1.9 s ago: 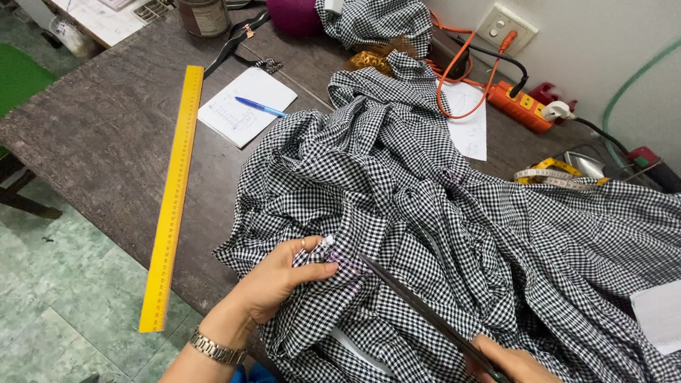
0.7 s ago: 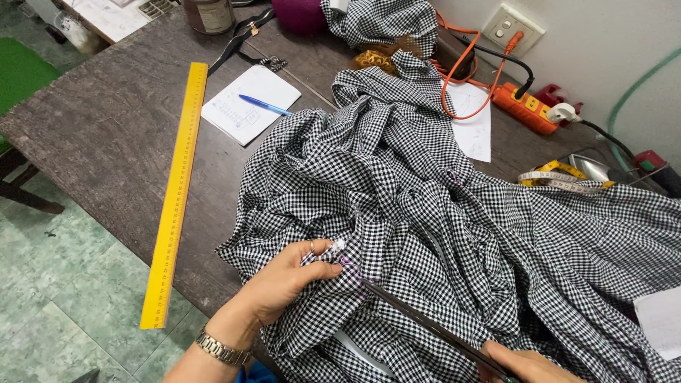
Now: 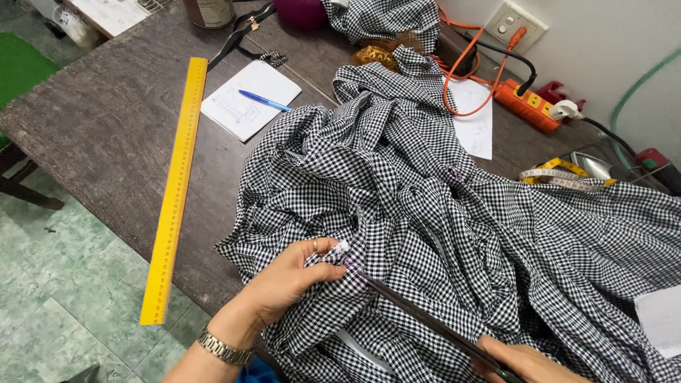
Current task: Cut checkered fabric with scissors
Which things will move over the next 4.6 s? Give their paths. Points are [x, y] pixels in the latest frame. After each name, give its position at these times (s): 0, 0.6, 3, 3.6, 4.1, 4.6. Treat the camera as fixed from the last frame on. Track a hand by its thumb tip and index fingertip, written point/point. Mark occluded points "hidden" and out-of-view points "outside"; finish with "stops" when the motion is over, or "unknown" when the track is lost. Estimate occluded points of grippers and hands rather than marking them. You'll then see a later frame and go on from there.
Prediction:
right hand: [477, 382]/[476, 377] [475, 376]/[475, 368] [481, 381]/[466, 329] [466, 376]/[473, 380] [469, 372]/[463, 367] outside/[460, 345]

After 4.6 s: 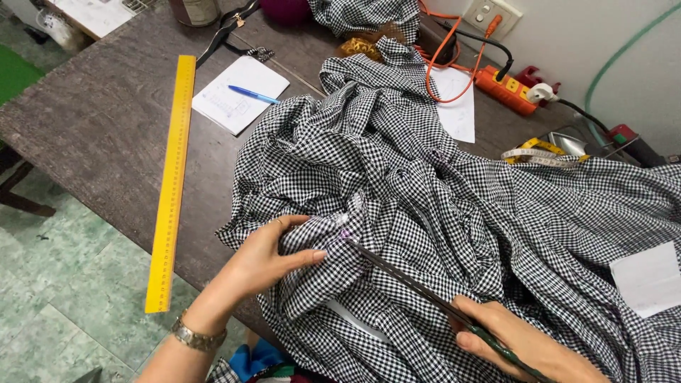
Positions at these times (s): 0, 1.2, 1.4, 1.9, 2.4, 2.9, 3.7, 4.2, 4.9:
left hand: [323, 257]/[308, 219] [330, 259]/[338, 262] [338, 267]/[343, 261] [335, 260]/[344, 252] [333, 260]/[343, 252] [333, 261]/[342, 252] [331, 264]/[337, 258] [323, 253]/[328, 246] [317, 253]/[316, 241]
right hand: [462, 341]/[446, 309] [452, 344]/[464, 348] [451, 346]/[463, 350] [479, 355]/[450, 314] [453, 343]/[460, 349] [450, 344]/[460, 349] [447, 340]/[456, 347] stops

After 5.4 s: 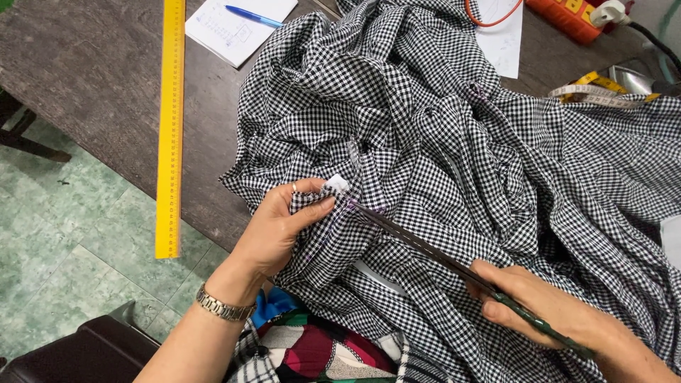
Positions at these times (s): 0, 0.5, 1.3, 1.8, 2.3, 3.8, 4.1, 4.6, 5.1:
large dark scissors with green handles: [468, 276] [479, 280] [379, 161] [387, 150] [380, 159] [387, 188] [426, 255] [441, 259] [441, 257]
left hand: [333, 204]/[336, 191] [334, 203]/[339, 193] [346, 218]/[350, 194] [321, 200]/[307, 173] [358, 222]/[350, 233] [334, 219]/[335, 197] [322, 217]/[329, 184] [324, 207]/[317, 194] [327, 204]/[324, 179]
right hand: [487, 307]/[468, 278] [489, 312]/[481, 293] [360, 216]/[371, 207] [365, 209]/[378, 203] [365, 214]/[373, 206] [386, 235]/[406, 230] [433, 290]/[456, 275] [452, 295]/[480, 283] [447, 293]/[467, 283]

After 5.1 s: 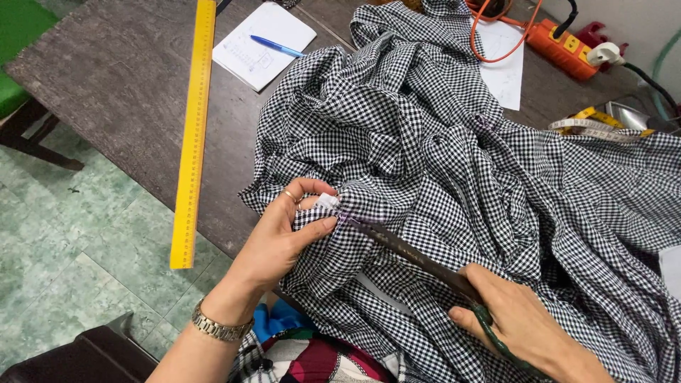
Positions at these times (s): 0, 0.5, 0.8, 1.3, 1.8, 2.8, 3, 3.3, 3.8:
large dark scissors with green handles: [443, 274] [433, 268] [430, 269] [430, 268] [434, 274] [434, 274] [430, 272] [430, 273] [463, 255]
left hand: [337, 218]/[336, 195] [335, 214]/[328, 184] [336, 219]/[332, 187] [338, 219]/[334, 188] [340, 217]/[332, 188] [341, 220]/[333, 188] [341, 220]/[332, 188] [338, 220]/[329, 189] [317, 247]/[313, 216]
right hand: [447, 310]/[468, 302] [434, 301]/[453, 282] [431, 301]/[452, 282] [431, 300]/[454, 283] [434, 305]/[454, 302] [437, 302]/[458, 302] [433, 301]/[456, 302] [430, 299]/[452, 302] [438, 278]/[450, 291]

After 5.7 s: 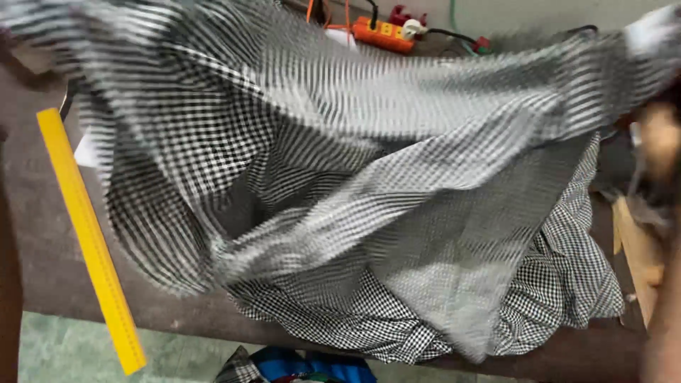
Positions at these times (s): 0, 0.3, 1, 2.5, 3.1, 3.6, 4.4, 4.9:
large dark scissors with green handles: hidden [569, 179] [497, 254] [431, 364] [425, 365] [410, 363] [421, 369] [412, 351]
black and white checkered garment: hidden [344, 204] [386, 220] [369, 214] [370, 213] [375, 213] stops

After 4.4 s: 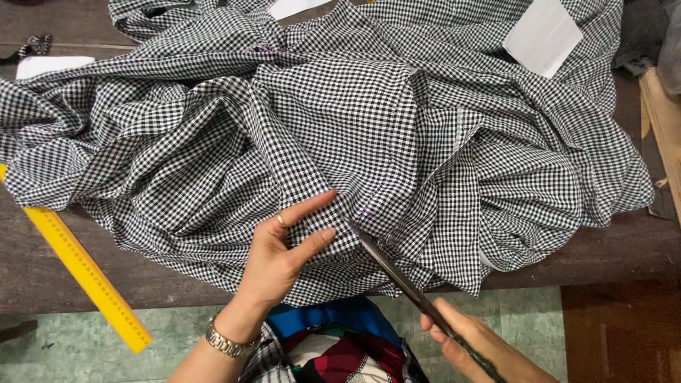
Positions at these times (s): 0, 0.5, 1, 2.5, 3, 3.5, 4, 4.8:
large dark scissors with green handles: [424, 304] [411, 288] [421, 270] [426, 261] stops
left hand: [334, 234]/[333, 196] [339, 232]/[321, 180] [338, 213]/[322, 168] [352, 206]/[318, 160] stops
right hand: [436, 334]/[411, 319] [427, 317]/[409, 281] [428, 292]/[413, 294] [442, 289]/[421, 290] [431, 286]/[422, 290] [430, 287]/[431, 296] stops

